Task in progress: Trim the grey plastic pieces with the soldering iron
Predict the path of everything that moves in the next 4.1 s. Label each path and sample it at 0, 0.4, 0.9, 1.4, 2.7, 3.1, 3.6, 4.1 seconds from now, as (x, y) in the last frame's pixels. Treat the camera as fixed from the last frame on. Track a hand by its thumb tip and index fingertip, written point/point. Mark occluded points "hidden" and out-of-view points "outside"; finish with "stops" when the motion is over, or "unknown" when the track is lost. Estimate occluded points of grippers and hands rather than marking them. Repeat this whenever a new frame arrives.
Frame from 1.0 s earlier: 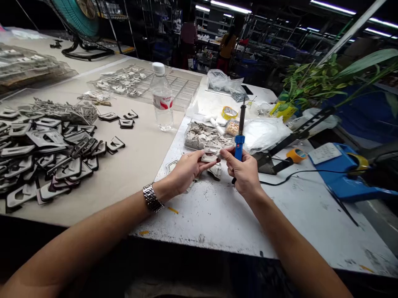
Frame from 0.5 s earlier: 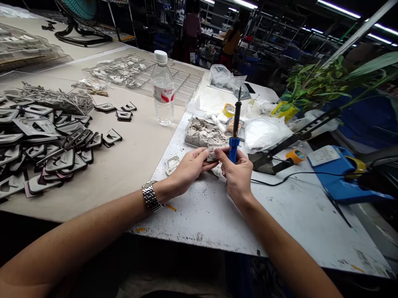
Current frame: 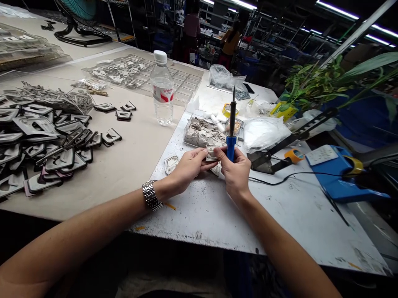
blue-handled soldering iron: (231, 139) (229, 140) (224, 140) (227, 139) (209, 195) (201, 203) stops
grey plastic piece: (211, 155) (210, 155) (210, 154) (210, 153) (153, 185) (158, 189) stops
left hand: (213, 149)/(217, 156) (212, 149)/(216, 156) (221, 154)/(220, 152) (219, 153)/(218, 150) (160, 185)/(156, 199) (161, 189)/(159, 198) (161, 189)/(162, 199) (162, 189)/(163, 197)
right hand: (215, 148)/(218, 151) (214, 150)/(217, 153) (215, 149)/(218, 151) (215, 151)/(221, 152) (214, 211)/(211, 194) (209, 215)/(205, 197) stops

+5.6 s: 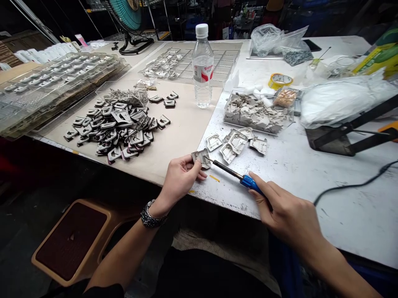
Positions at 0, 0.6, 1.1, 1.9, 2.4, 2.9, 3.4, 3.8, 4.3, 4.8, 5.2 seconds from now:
blue-handled soldering iron: (244, 180) (243, 182) (243, 183) (243, 183) (244, 183) (243, 182) (303, 106) (304, 114) (291, 120) (312, 112) (325, 107)
grey plastic piece: (201, 159) (201, 156) (201, 157) (200, 156) (200, 156) (200, 155) (225, 138) (223, 140) stops
grey plastic piece: (163, 121) (163, 121) (163, 121) (163, 121) (163, 121) (163, 121) (163, 121) (163, 121) (163, 121) (164, 120) (199, 111)
left hand: (206, 157)/(205, 167) (206, 158)/(206, 164) (206, 157)/(206, 162) (205, 157)/(205, 164) (203, 156)/(203, 166) (203, 156)/(203, 165) (230, 136)/(226, 136) (213, 127)/(211, 130) (149, 126)/(143, 117) (174, 124)/(165, 122) (205, 116)/(200, 106)
right hand: (257, 191)/(251, 171) (255, 193)/(249, 175) (254, 193)/(249, 175) (254, 193)/(249, 175) (255, 193)/(250, 175) (255, 194)/(249, 175) (300, 119)/(283, 118) (304, 127)/(286, 128) (292, 132)/(279, 133) (312, 124)/(292, 123) (322, 118)/(299, 128)

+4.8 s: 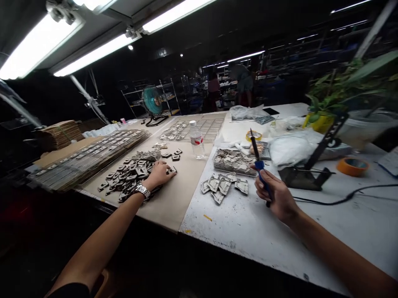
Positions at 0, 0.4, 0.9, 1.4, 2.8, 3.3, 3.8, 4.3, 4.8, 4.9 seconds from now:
blue-handled soldering iron: (259, 164) (265, 160) (250, 136) (233, 139) (251, 160) (245, 165) (241, 169) (240, 170) (246, 171) (247, 171)
grey plastic piece: (171, 171) (194, 164) (203, 158) (203, 158) (234, 176) (233, 177) (232, 178) (231, 178) (234, 178) (234, 178)
left hand: (178, 173)/(172, 172) (198, 167)/(195, 160) (206, 164)/(208, 153) (205, 162)/(208, 151) (231, 170)/(240, 175) (231, 171)/(240, 177) (232, 172)/(238, 179) (232, 172)/(239, 178) (238, 181)/(243, 178) (239, 181)/(242, 180)
right hand: (259, 171)/(252, 170) (263, 168)/(258, 173) (244, 153)/(249, 151) (233, 153)/(236, 151) (241, 172)/(244, 171) (237, 175)/(240, 176) (235, 176)/(238, 180) (235, 179)/(236, 179) (235, 179)/(238, 175) (235, 179)/(239, 175)

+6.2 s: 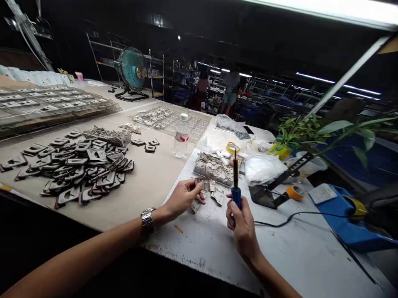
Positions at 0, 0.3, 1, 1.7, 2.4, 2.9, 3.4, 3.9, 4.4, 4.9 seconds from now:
blue-handled soldering iron: (236, 190) (217, 221) (204, 225) (204, 225) (205, 226) (205, 226) (205, 228) stops
grey plastic piece: (203, 185) (172, 199) (173, 205) (173, 206) (171, 203) (170, 203) (169, 201) stops
left hand: (207, 182)/(202, 193) (178, 198)/(172, 208) (178, 205)/(171, 214) (177, 204)/(173, 215) (177, 200)/(173, 211) (177, 200)/(172, 211) (174, 200)/(173, 207) (174, 201)/(174, 208) (174, 201)/(174, 207) (173, 200)/(173, 204)
right hand: (230, 201)/(227, 198) (225, 234)/(220, 219) (212, 238)/(209, 223) (212, 236)/(209, 221) (212, 238)/(210, 221) (212, 237)/(210, 221) (212, 239)/(209, 221) stops

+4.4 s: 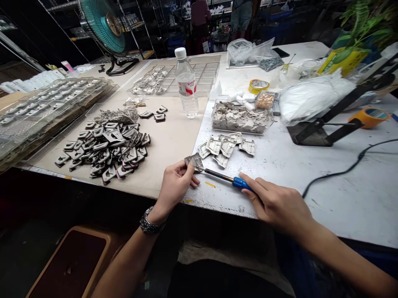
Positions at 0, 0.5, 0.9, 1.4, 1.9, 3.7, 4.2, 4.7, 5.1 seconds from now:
blue-handled soldering iron: (236, 182) (235, 181) (235, 182) (239, 176) (276, 115) (284, 85) (254, 92) (261, 83) (291, 99)
grey plastic piece: (194, 162) (192, 162) (193, 162) (192, 163) (206, 152) hidden hidden hidden hidden
grey plastic piece: (159, 118) (159, 118) (159, 118) (159, 118) (159, 118) (177, 131) (172, 126) (175, 130) (188, 125)
left hand: (198, 162)/(200, 168) (196, 161)/(198, 165) (197, 161)/(198, 165) (197, 161)/(198, 166) (211, 151)/(208, 159) (178, 132)/(174, 134) (173, 127)/(172, 132) (179, 136)/(179, 131) unknown
right hand: (246, 190)/(240, 174) (246, 191)/(241, 174) (246, 191)/(240, 174) (252, 183)/(243, 173) (281, 120)/(264, 128) (262, 104)/(271, 102) (248, 106)/(254, 106) (250, 98)/(256, 100) (282, 111)/(274, 113)

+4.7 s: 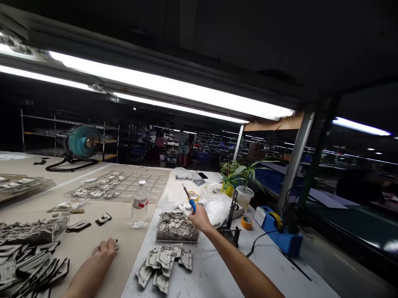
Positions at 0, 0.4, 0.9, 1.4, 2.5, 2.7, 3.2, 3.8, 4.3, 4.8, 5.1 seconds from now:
blue-handled soldering iron: (192, 201) (205, 216) (206, 220) (195, 229) (191, 231) (192, 232) (193, 230) (198, 227) (180, 296) outside outside
grey plastic piece: (114, 244) (133, 238) (159, 229) (180, 247) (181, 247) (182, 246) (180, 246) (171, 244) outside outside outside
right hand: (186, 210)/(190, 211) (200, 225)/(199, 224) (198, 230)/(199, 234) (185, 239)/(187, 243) (184, 245)/(186, 249) (184, 246)/(186, 249) (185, 247)/(188, 246) (193, 237)/(193, 241) outside/(182, 294) outside outside

